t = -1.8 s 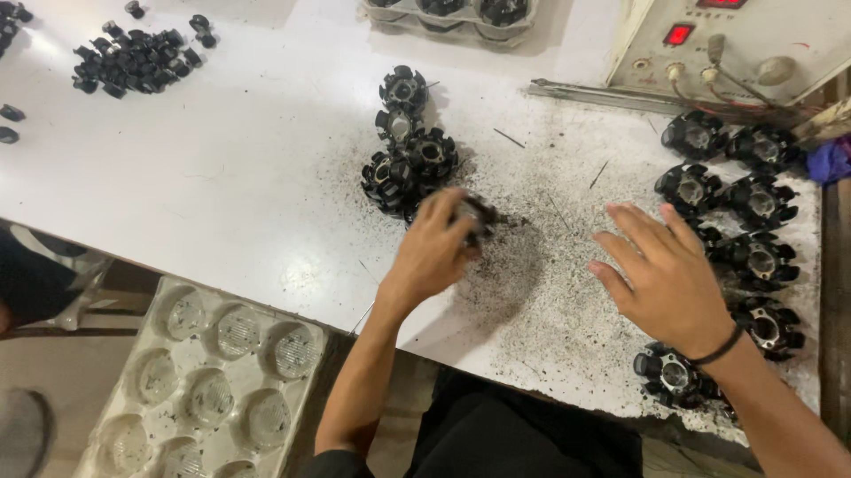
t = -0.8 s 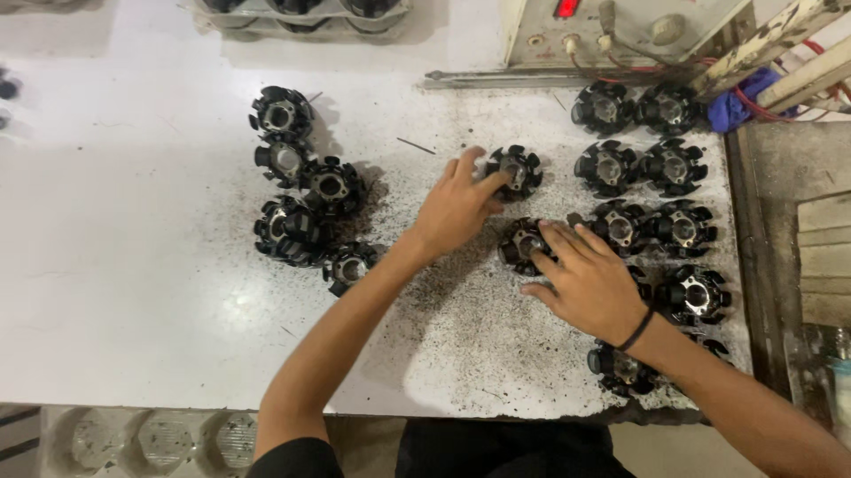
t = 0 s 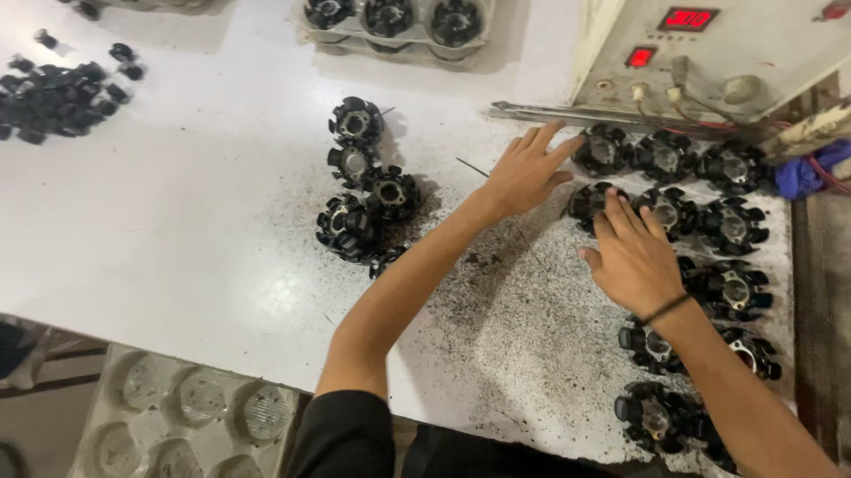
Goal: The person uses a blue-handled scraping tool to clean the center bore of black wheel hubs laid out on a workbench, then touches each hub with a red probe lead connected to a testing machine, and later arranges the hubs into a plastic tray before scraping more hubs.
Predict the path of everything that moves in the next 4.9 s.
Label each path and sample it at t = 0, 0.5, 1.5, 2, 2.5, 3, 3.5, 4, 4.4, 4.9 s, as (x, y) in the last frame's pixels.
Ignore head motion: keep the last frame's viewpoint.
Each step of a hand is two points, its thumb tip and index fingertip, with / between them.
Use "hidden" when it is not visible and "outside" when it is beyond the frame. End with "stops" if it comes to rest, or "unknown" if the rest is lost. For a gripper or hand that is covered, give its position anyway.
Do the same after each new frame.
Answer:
black hub with metal bore: (392, 194) (487, 230) (590, 260) stops
black hub with metal bore: hidden (412, 197) (427, 202) (575, 334) (587, 322) stops
black hub with metal bore: (388, 264) (388, 264) (388, 264) (388, 264) (397, 262) (574, 399) stops
black hub with metal bore: (346, 223) (346, 223) (346, 223) (346, 223) (346, 223) (346, 223) (346, 223) (352, 208) (484, 281) (523, 168)
black hub with metal bore: hidden hidden hidden hidden hidden hidden hidden hidden (355, 223) (485, 249)
left hand: (565, 177)/(566, 140) (492, 262)/(480, 234) (457, 230)/(434, 203) (576, 292)/(579, 272) (449, 278)/(420, 256) (556, 423)/(562, 389) (544, 323)/(550, 287) (381, 209)/(358, 203) (460, 273)/(460, 249) (472, 270)/(489, 247)
right hand: (590, 250)/(605, 219) (587, 229)/(601, 212) (576, 293)/(594, 267) (563, 373)/(580, 342) (576, 362)/(600, 330) (594, 374)/(593, 343) (566, 422)/(590, 398) (553, 371)/(566, 342) (494, 314)/(506, 278) (524, 196)/(536, 179)

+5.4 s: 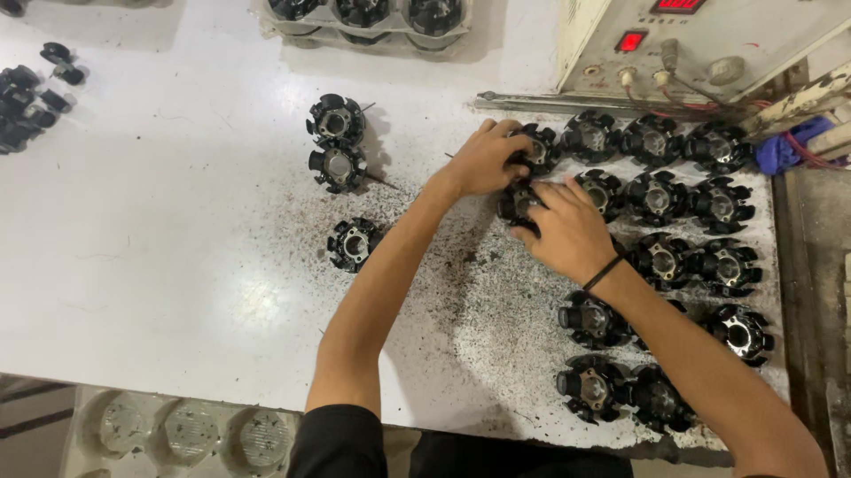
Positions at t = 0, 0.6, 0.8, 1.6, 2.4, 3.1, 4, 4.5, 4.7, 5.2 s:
black hub with metal bore: (524, 206) (529, 188) (529, 184) (530, 186) stops
black hub with metal bore: (354, 244) (354, 244) (354, 244) (354, 244) (521, 316) (521, 303) (526, 309) (526, 318) stops
black hub with metal bore: (338, 165) (350, 161) (354, 160) (523, 253) stops
black hub with metal bore: (335, 121) (335, 121) (335, 121) (335, 121) (335, 121) (361, 150) (517, 386) (524, 386) stops
black hub with metal bore: hidden hidden hidden hidden hidden hidden (395, 215) (399, 214) (443, 281) (453, 285)
left hand: (525, 176)/(531, 151) (395, 159)/(365, 111) (390, 176)/(357, 131) (489, 212)/(496, 176) (511, 278)/(525, 247) (368, 175)/(381, 137) (510, 367)/(516, 335) (404, 233)/(402, 210) (391, 300)/(382, 271) (360, 302)/(358, 295)
right hand: (514, 239)/(532, 220) (525, 233)/(540, 198) (519, 218)/(535, 194) (520, 282)/(534, 256) (517, 350)/(527, 314) (522, 344)/(533, 307) (516, 420)/(525, 379) (495, 332)/(501, 297) (449, 307)/(447, 265) (552, 367)/(558, 333)

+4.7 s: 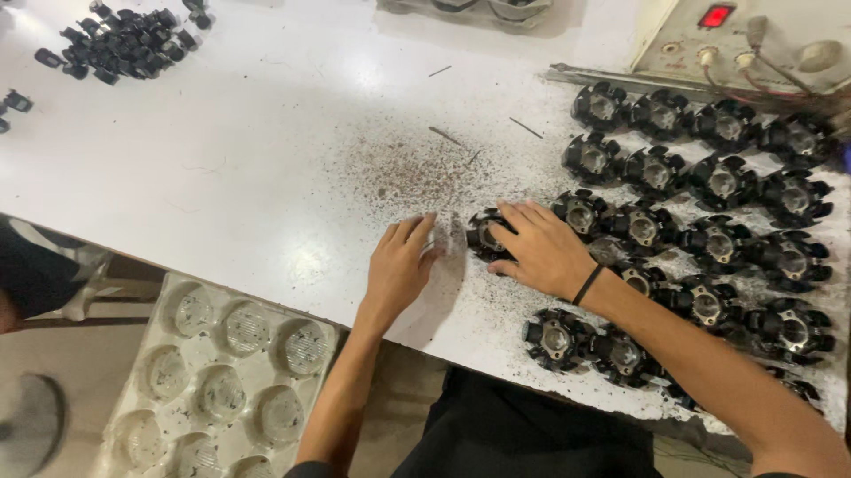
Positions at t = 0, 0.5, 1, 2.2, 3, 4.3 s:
left hand: (439, 253)/(436, 224) (410, 251)/(409, 245) (616, 403)/(618, 394) outside (710, 430)/(740, 425) (724, 357)/(747, 352)
right hand: (494, 265)/(498, 226) (588, 327)/(599, 296) outside outside outside outside

